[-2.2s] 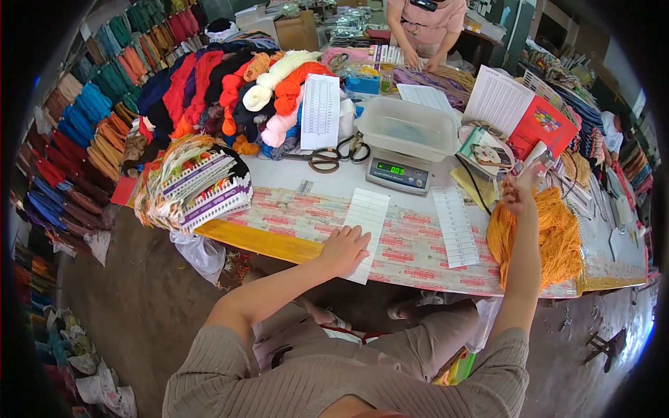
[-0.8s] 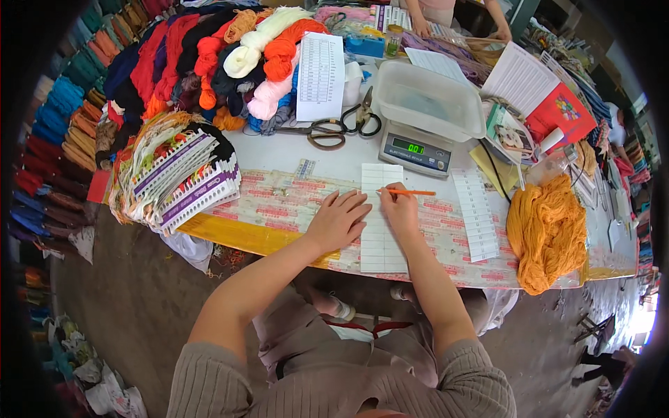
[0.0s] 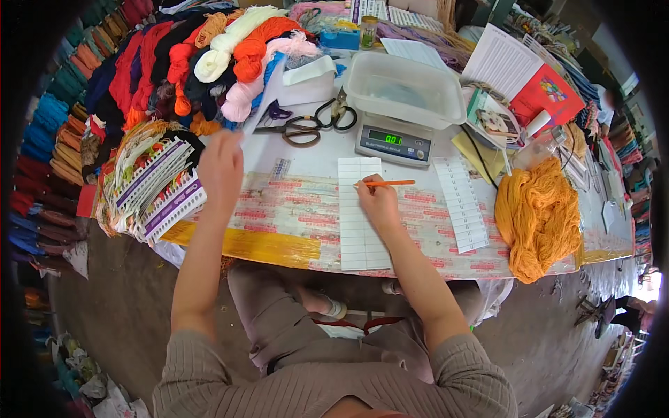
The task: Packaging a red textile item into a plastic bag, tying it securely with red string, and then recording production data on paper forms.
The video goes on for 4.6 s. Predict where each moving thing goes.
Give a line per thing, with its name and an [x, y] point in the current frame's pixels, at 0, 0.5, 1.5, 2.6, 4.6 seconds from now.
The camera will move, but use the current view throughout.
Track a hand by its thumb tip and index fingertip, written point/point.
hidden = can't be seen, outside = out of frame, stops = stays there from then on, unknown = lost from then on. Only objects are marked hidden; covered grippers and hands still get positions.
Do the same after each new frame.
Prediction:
white printed table sheet: [263, 96] [267, 193] stops
left hand: [240, 151]/[242, 138] [282, 229]/[279, 208] stops

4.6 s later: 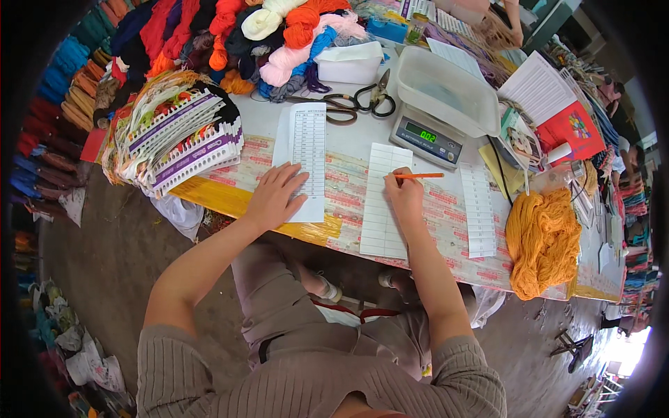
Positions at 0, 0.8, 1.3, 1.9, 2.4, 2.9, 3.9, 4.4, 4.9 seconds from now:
orange pencil: [416, 176] [420, 176] [426, 181] [427, 178] [425, 178] [427, 178] [436, 177] [426, 174] [418, 170]
white printed table sheet: [301, 162] [301, 162] [301, 162] [301, 162] [301, 162] [301, 162] [301, 162] [293, 176] [292, 163]
right hand: [389, 177]/[393, 180] [393, 176]/[397, 178] [399, 174]/[400, 173] [399, 177]/[400, 180] [397, 178]/[400, 180] [400, 178]/[402, 181] [409, 174]/[408, 178] [402, 172]/[402, 175] [392, 175]/[392, 178]

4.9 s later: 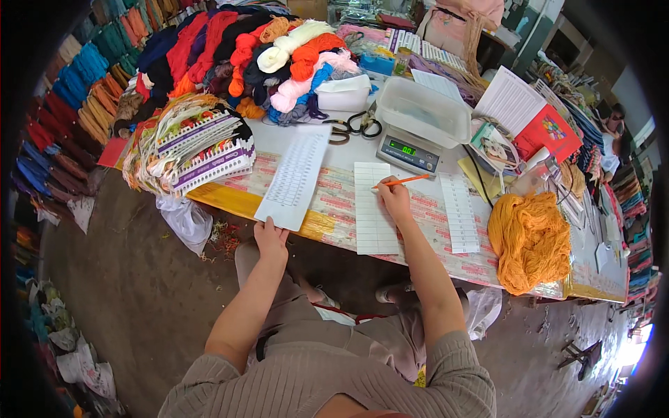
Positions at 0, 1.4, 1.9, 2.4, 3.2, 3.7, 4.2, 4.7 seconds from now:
orange pencil: [401, 181] [392, 189] [395, 187] [396, 189] [392, 189] [398, 189] [405, 180] [398, 195]
white printed table sheet: [295, 178] [320, 187] stops
left hand: [267, 216]/[268, 213] [352, 229]/[359, 216] [352, 228]/[361, 216] [355, 233]/[361, 215] stops

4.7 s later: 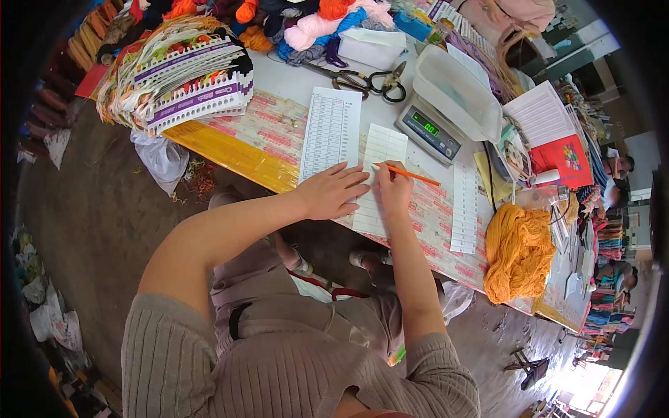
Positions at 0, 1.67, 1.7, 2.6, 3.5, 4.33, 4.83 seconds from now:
orange pencil: [409, 173] [417, 173] [416, 174] [414, 173] [419, 174] [423, 179] [423, 179]
right hand: [383, 166]/[382, 168] [389, 167]/[389, 171] [389, 167]/[389, 171] [389, 167]/[390, 171] [395, 166]/[393, 169] [398, 172]/[399, 175] [399, 172]/[399, 175]

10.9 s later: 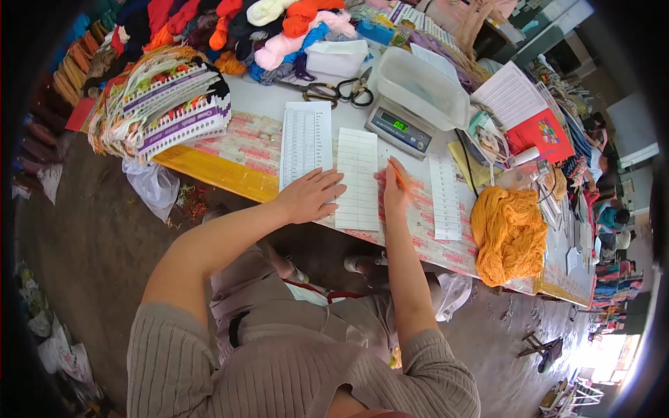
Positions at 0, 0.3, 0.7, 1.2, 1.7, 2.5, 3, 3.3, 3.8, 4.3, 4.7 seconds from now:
orange pencil: [399, 177] [378, 244] [412, 264] [446, 234] [444, 238] [490, 283] [494, 280] [496, 274] [512, 185] [492, 146] [504, 141]
white lined paper form: [356, 180] [356, 180] [377, 192] [405, 210] [420, 212] [485, 256] [490, 251] [490, 246] [503, 179] hidden hidden
small picture booklet: [487, 137] [487, 137] [487, 137] [487, 137] [487, 137] [488, 133] [482, 128] [484, 132] [476, 124] [494, 140] [485, 126]
left hand: [334, 206]/[343, 186] [330, 203]/[340, 185] [335, 196]/[364, 177] [390, 183]/[406, 172] [424, 188]/[422, 182] [479, 142]/[477, 129] [475, 140]/[474, 118] [473, 153]/[474, 125] [472, 131]/[474, 119] [480, 130]/[478, 123] [480, 133]/[475, 128]
right hand: [390, 166]/[388, 161] [360, 232]/[365, 203] [401, 234]/[399, 221] [434, 213]/[450, 194] [436, 212]/[454, 197] [495, 253]/[504, 250] [498, 250]/[507, 247] [500, 243]/[508, 240] [515, 175]/[527, 171] [494, 133]/[498, 134] [510, 143]/[517, 138]

